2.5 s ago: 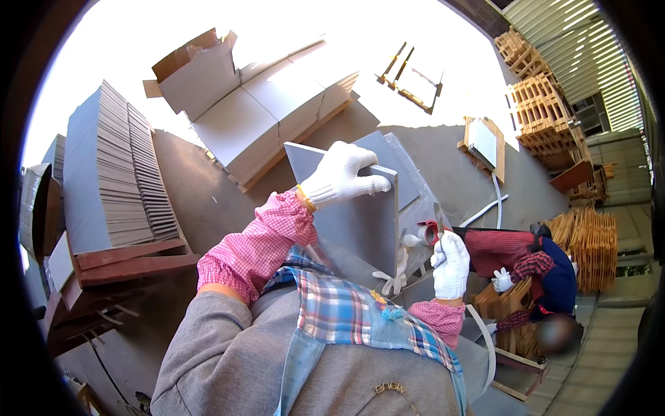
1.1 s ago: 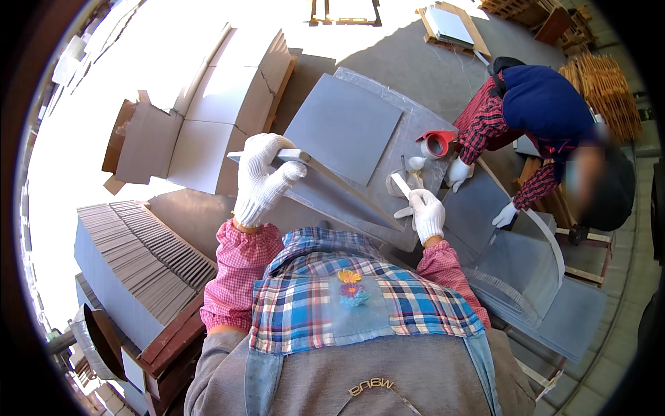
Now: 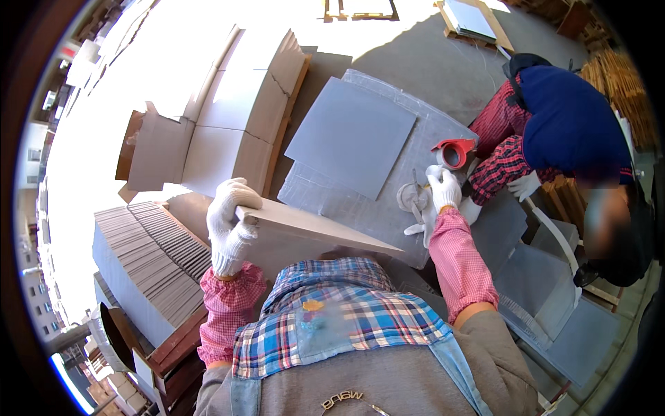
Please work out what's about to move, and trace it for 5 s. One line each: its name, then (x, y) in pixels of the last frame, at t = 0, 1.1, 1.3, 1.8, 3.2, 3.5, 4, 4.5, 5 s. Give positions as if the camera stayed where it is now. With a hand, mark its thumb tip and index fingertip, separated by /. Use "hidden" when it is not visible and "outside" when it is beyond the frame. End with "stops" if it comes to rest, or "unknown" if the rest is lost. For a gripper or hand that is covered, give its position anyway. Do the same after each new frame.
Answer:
small white glue bottle: (435, 173) (334, 216) (326, 218) (322, 220) (401, 198) (343, 222) (323, 226) (323, 218) (362, 187)
left hand: (260, 222)/(257, 204) (311, 209)/(296, 179) (309, 211)/(295, 180) (307, 217)/(293, 182) (298, 227)/(284, 190) (300, 228)/(287, 188) (295, 230)/(284, 189) (291, 230)/(282, 186) (290, 230)/(280, 188)
right hand: (430, 174)/(439, 172) (359, 222)/(358, 196) (355, 218)/(346, 202) (347, 221)/(343, 203) (405, 208)/(410, 185) (359, 231)/(362, 207) (340, 227)/(345, 206) (340, 216)/(344, 194) (373, 197)/(377, 174)

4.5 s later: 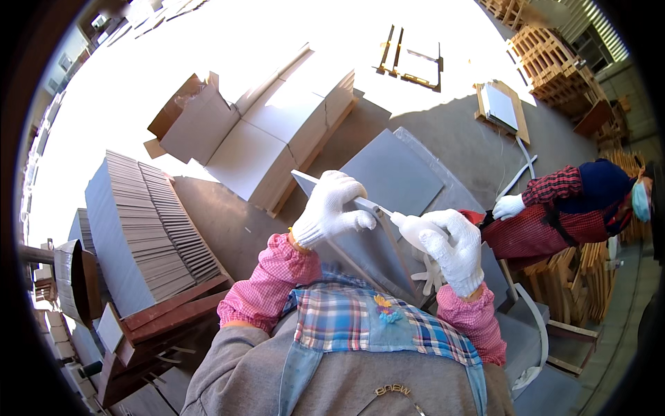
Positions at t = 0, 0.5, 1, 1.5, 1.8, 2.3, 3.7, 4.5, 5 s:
gray square tile: (369, 250) (369, 248) (383, 252) (400, 254) (392, 258) (371, 250) (349, 291) (355, 289) (355, 290)
small white glue bottle: (414, 229) (438, 217) (456, 234) (446, 240) stops
flat metal scraper blade: hidden hidden hidden hidden hidden hidden (438, 275) (429, 261) (427, 258)
left hand: (375, 235)/(363, 202) (375, 234)/(360, 203) (368, 235)/(343, 211) (382, 246)/(355, 222) (385, 255)/(362, 219) (354, 226)/(340, 204) (330, 250)/(324, 261) (340, 243)/(332, 255) (338, 244)/(331, 255)
right hand: (421, 232)/(425, 219) (440, 226)/(442, 213) (455, 237)/(458, 236) (444, 246)/(449, 242) (458, 262)/(458, 255) (401, 278)/(404, 268) (437, 281)/(446, 276) (436, 269)/(432, 271) (433, 264)/(428, 265)

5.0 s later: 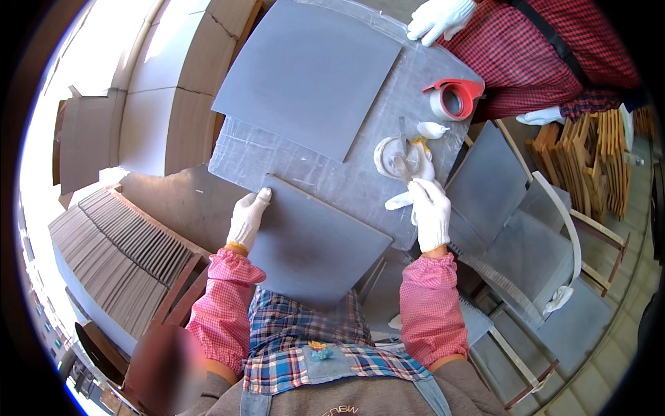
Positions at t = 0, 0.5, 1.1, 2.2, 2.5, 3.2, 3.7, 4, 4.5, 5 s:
small white glue bottle: (431, 130) (431, 130) (431, 130) (431, 130) (431, 130) (431, 130) (431, 130) (431, 130) (441, 134) (336, 184)
flat metal scraper blade: (404, 173) (339, 176) (282, 179) (281, 179) (282, 179) (300, 188) (417, 179) (418, 186) stops
right hand: (416, 182)/(408, 182) (359, 188)/(355, 185) (303, 184)/(303, 179) (304, 187)/(305, 180) (302, 182)/(304, 180) (323, 194)/(324, 187) (426, 190)/(428, 189) (440, 176)/(443, 175) (439, 140)/(442, 133) (336, 195)/(340, 176)

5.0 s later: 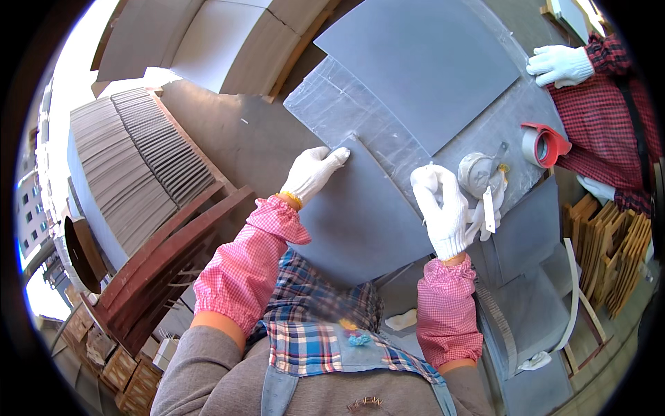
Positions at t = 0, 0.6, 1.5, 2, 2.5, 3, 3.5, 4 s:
small white glue bottle: (431, 179) (379, 154) (378, 154) (378, 154) (390, 152) (532, 184) (518, 175) (517, 171)
right hand: (417, 186)/(428, 169) (382, 165)/(389, 149) unknown

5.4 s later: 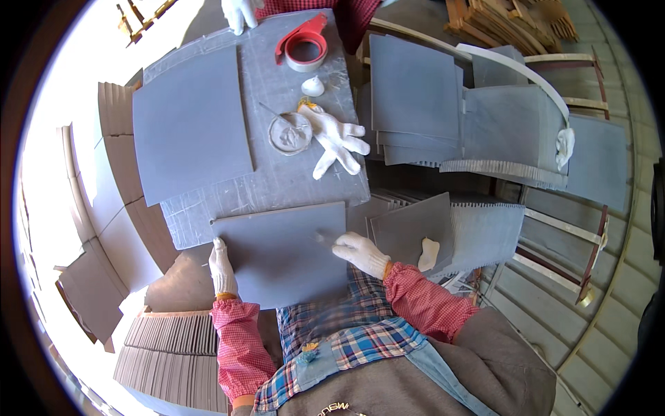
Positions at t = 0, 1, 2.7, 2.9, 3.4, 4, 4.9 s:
gray square tile: (283, 253) (251, 305) (393, 300) (396, 284) (404, 268) (416, 260) (419, 260)
flat metal scraper blade: (325, 240) (301, 263) (364, 316) (352, 291) (350, 254) (421, 304) (424, 281)
white work glove with yellow cuff: (428, 254) (428, 254) (428, 254) (432, 244) (450, 244) (466, 239) (466, 239)
left hand: (217, 238)/(231, 243) (163, 318)/(182, 306) (428, 277)/(418, 267) (424, 279)/(420, 267) (420, 274)/(425, 267) (410, 280)/(432, 278) (407, 279)/(428, 274)
right hand: (335, 249)/(338, 248) (326, 256)/(331, 256) (345, 319)/(348, 318) (336, 291)/(337, 289) (330, 251)/(339, 248) (413, 309)/(409, 306) (419, 289)/(419, 285)

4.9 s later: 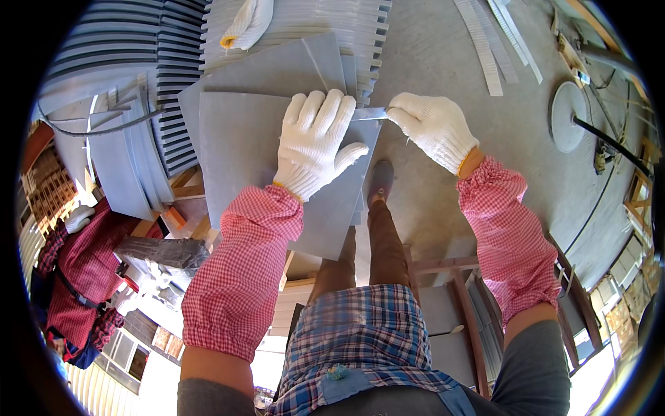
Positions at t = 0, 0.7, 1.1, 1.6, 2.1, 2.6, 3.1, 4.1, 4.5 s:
flat metal scraper blade: (369, 113) (371, 114) (366, 122) (407, 85) (366, 115) (401, 124) (377, 117) stops
right hand: (400, 118)/(394, 112) (401, 127)/(393, 116) (387, 131)/(387, 124) (430, 101)/(424, 107) (391, 113)/(393, 114) (423, 143)/(420, 140) (401, 127)/(406, 124) stops

